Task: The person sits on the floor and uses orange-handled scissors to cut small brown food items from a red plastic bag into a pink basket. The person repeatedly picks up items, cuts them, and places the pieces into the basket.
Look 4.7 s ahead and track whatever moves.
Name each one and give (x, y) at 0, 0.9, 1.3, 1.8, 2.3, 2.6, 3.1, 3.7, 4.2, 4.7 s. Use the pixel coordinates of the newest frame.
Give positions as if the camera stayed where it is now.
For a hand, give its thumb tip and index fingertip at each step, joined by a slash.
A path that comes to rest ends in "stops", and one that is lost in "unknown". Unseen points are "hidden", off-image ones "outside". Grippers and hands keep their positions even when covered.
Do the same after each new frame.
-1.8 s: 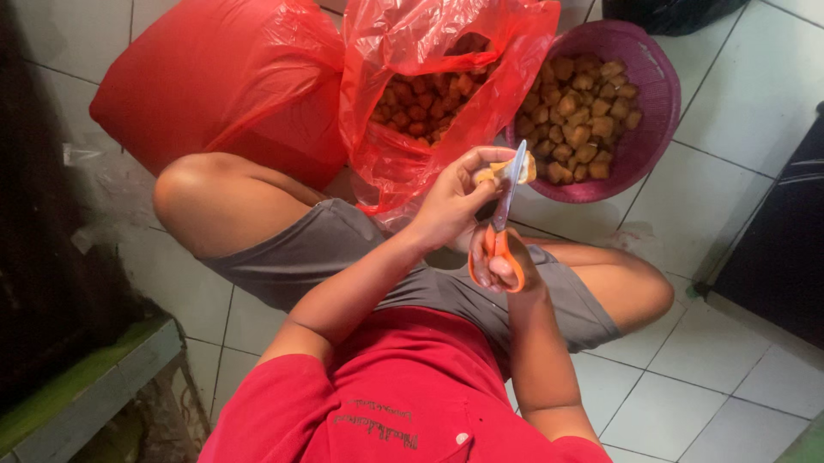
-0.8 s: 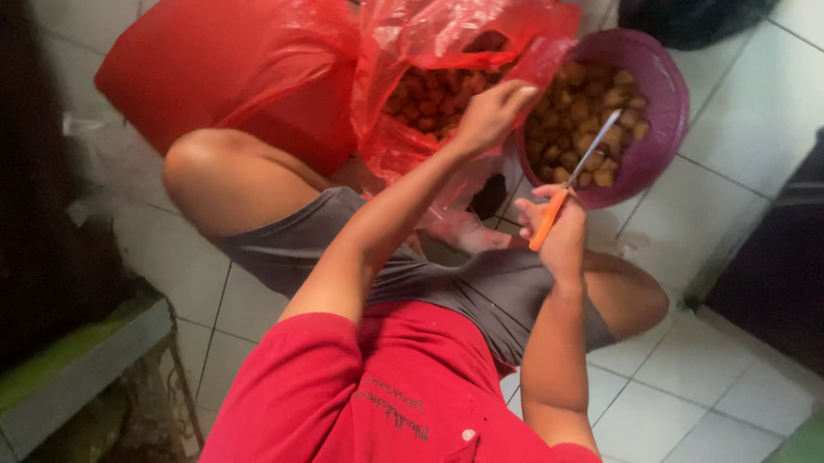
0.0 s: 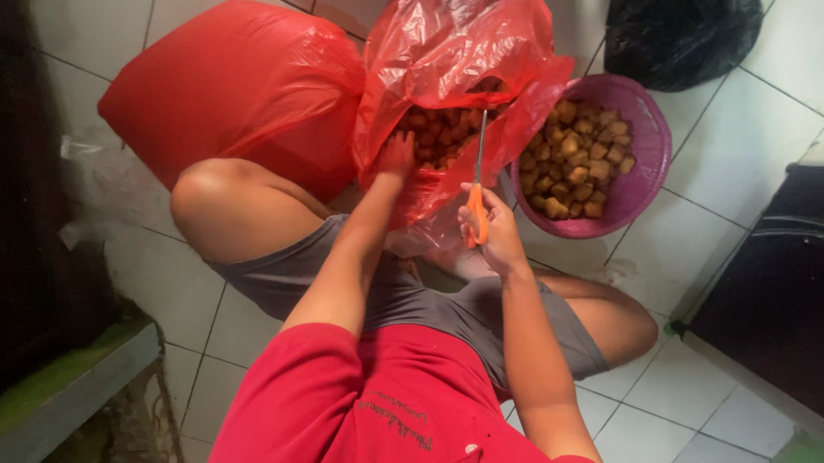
orange-handled scissors: (478, 184) (509, 198) (568, 184) (564, 190) (531, 160) (541, 154) (506, 183) (495, 194) (602, 206) (459, 174)
small brown fried tofu piece: hidden (510, 143) (525, 132) hidden hidden hidden hidden hidden hidden hidden
small brown fried tofu piece: hidden hidden hidden hidden hidden hidden (492, 103) (488, 138) hidden hidden
left hand: (414, 143)/(416, 130) (502, 141)/(514, 140) (521, 128)/(523, 133) (448, 122)/(450, 113) (429, 150)/(421, 120) (443, 140)/(438, 130) (485, 103)/(496, 100) (488, 137)/(486, 141) (528, 156)/(527, 149) (436, 153)/(436, 144)
right hand: (463, 209)/(463, 185) (545, 240)/(482, 204) (550, 217)/(544, 188) (552, 173)/(551, 175) (503, 171)/(526, 164) (516, 170)/(531, 160) (517, 212)/(484, 191) (485, 222)/(476, 207) (606, 202)/(593, 195) (445, 196)/(444, 188)

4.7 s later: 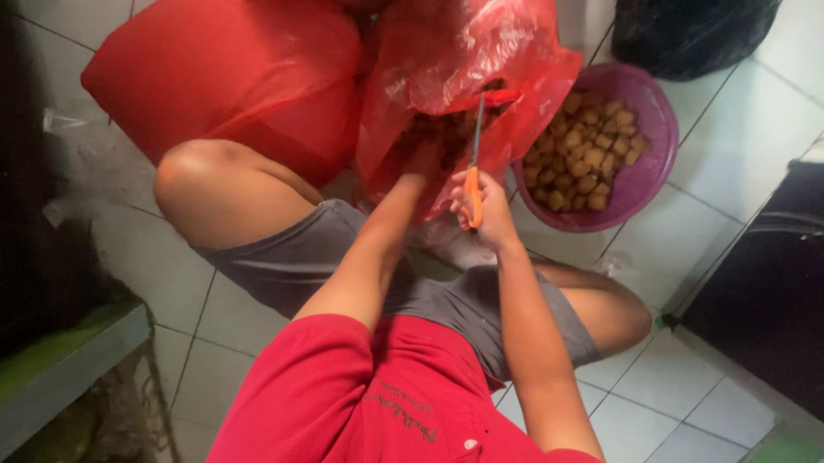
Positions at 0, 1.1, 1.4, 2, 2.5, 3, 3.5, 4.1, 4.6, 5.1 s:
orange-handled scissors: (474, 167) (540, 198) (637, 224) (478, 164) (493, 174) (531, 229) (615, 218) (478, 186) (445, 183) (503, 191)
small brown fried tofu piece: hidden hidden hidden hidden (458, 132) (531, 142) (624, 182) hidden hidden hidden
left hand: (446, 141)/(445, 131) (524, 135)/(518, 105) (642, 170)/(641, 138) (432, 132)/(427, 126) (456, 129)/(459, 125) (528, 139)/(535, 127) (626, 185)/(627, 160) (410, 136)/(422, 108) (411, 119)/(420, 103) (438, 135)/(436, 124)
right hand: (459, 189)/(457, 181) (533, 238)/(513, 215) (626, 263)/(601, 229) (458, 182)/(460, 181) (488, 201)/(468, 187) (557, 272)/(496, 244) (595, 245)/(577, 222) (451, 206)/(459, 206) (423, 206)/(430, 206) (483, 214)/(485, 212)

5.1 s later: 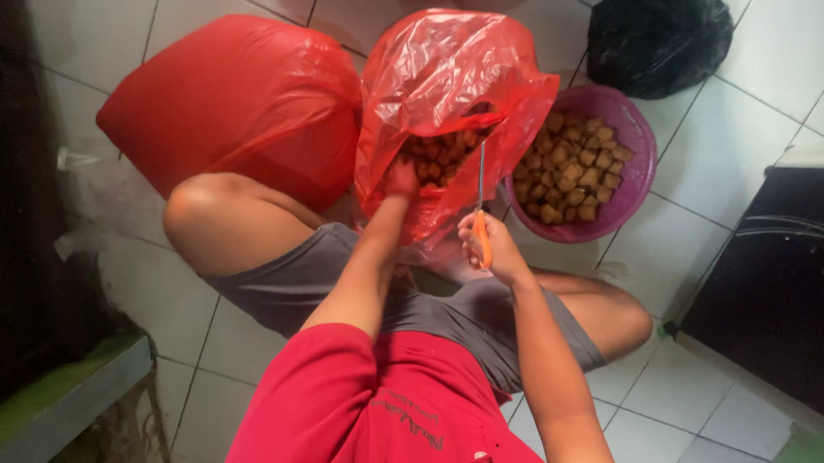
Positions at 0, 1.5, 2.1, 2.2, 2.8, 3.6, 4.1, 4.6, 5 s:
orange-handled scissors: (480, 207) (630, 241) (426, 186) (431, 189) (481, 184) (519, 261) (530, 247) (627, 236) (477, 183)
small brown fried tofu piece: hidden hidden hidden hidden (454, 146) (503, 157) (538, 191) hidden hidden
left hand: (420, 162)/(417, 151) (640, 193)/(633, 178) (423, 158)/(423, 150) (434, 154)/(419, 139) (444, 149)/(431, 142) (487, 153)/(502, 150) (536, 187)/(532, 199) (618, 201)/(609, 187) (440, 154)/(440, 147)
right hand: (463, 230)/(465, 228) (621, 272)/(594, 248) (409, 213)/(415, 207) (412, 212)/(419, 208) (460, 207)/(461, 208) (563, 304)/(484, 283) (548, 268)/(501, 268) (609, 239)/(593, 235) (457, 204)/(463, 202)

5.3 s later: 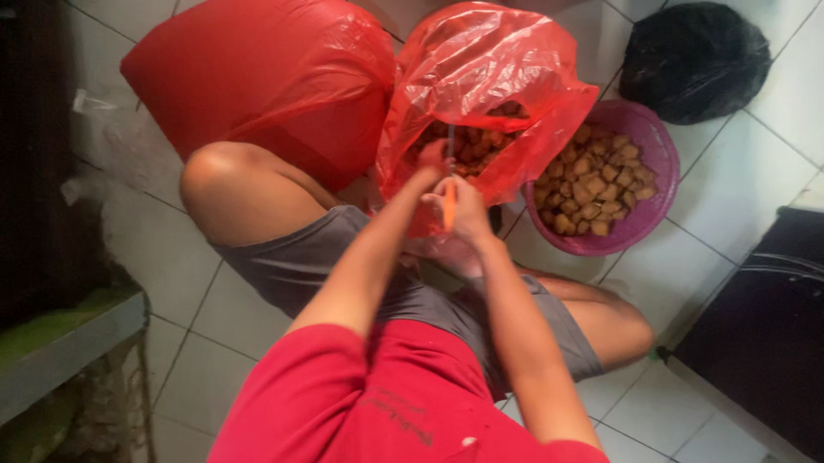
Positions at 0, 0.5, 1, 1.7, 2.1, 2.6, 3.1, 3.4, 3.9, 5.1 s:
orange-handled scissors: (451, 179) (516, 174) (539, 184) (545, 234) (548, 232) (581, 215) (613, 214) (443, 170) (481, 166) (518, 207)
small brown fried tofu piece: hidden hidden (504, 156) (564, 130) (547, 122) (567, 166) (587, 175) hidden hidden hidden
left hand: (458, 154)/(453, 134) (478, 134)/(475, 124) (503, 149)/(507, 143) (558, 126)/(571, 118) (538, 117)/(545, 111) (571, 166)/(572, 159) (595, 174)/(591, 159) (431, 135)/(431, 129) (457, 121)/(449, 104) (517, 111)/(533, 98)
right hand: (429, 198)/(443, 199) (487, 189)/(491, 190) (511, 191)/(510, 192) (564, 284)/(501, 243) (562, 284)/(506, 246) (558, 240)/(545, 228) (591, 203)/(584, 203) (420, 189)/(430, 191) (453, 190)/(462, 180) (529, 252)/(482, 206)

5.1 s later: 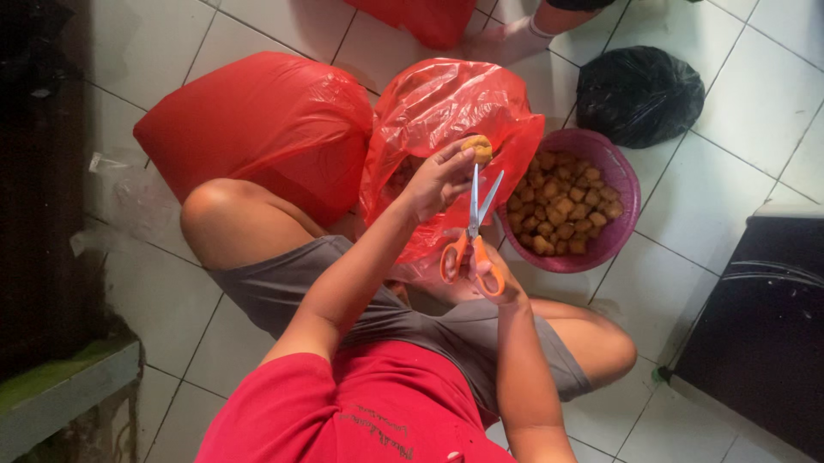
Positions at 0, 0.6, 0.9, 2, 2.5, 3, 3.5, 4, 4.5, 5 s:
orange-handled scissors: (474, 229) (494, 234) (530, 234) (441, 216) (442, 233) (460, 237) (486, 253) (499, 215) (420, 213) (438, 230)
small brown fried tofu piece: (478, 149) (497, 191) (525, 204) hidden hidden hidden hidden hidden hidden hidden
small brown fried tofu piece: hidden hidden hidden hidden (444, 167) (466, 195) hidden hidden hidden hidden
left hand: (465, 151)/(479, 141) (491, 194)/(500, 183) (529, 207)/(530, 196) (437, 191)/(444, 194) (434, 166)/(439, 148) (461, 194)/(465, 159) (498, 215)/(504, 193) (417, 187)/(416, 180) (411, 188)/(407, 172) (433, 161)/(446, 163)
right hand: (486, 266)/(446, 233) (481, 262)/(471, 239) (516, 253)/(508, 234) (423, 236)/(429, 222) (460, 262)/(419, 243) (478, 270)/(442, 247) (477, 283)/(463, 262) (479, 225)/(479, 220) (405, 232)/(409, 226) (452, 253)/(420, 245)

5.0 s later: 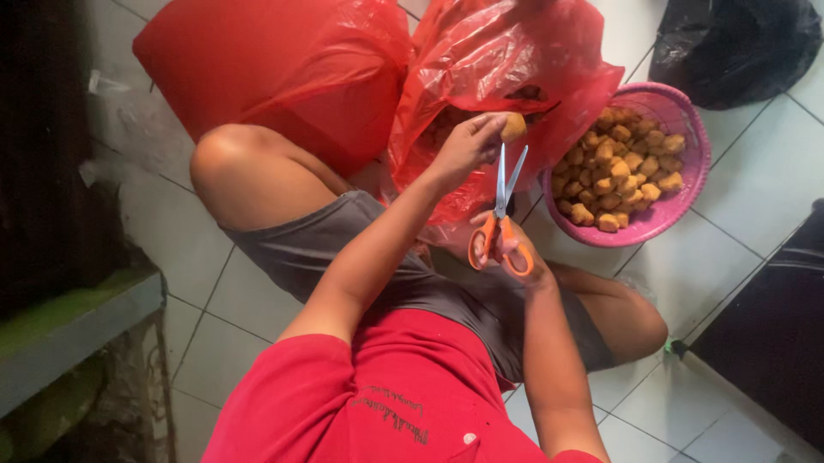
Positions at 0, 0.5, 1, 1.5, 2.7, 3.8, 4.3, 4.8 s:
orange-handled scissors: (501, 210) (548, 217) (603, 213) (465, 176) (565, 229) (461, 171) (505, 172) (563, 203)
small brown fried tofu piece: (511, 126) (547, 173) hidden hidden hidden hidden hidden hidden
left hand: (500, 118)/(514, 121) (545, 170)/(551, 169) (553, 152)/(554, 148) (472, 158)/(474, 144) (575, 181)/(579, 176) (451, 133)/(450, 120) (462, 124)/(456, 129) (537, 121)/(541, 131)
right hand: (518, 242)/(475, 221) (542, 241)/(524, 225) (588, 214)/(586, 207) (449, 201)/(454, 193) (558, 264)/(538, 236) (443, 195)/(450, 187) (481, 195)/(487, 189) (578, 242)/(530, 211)

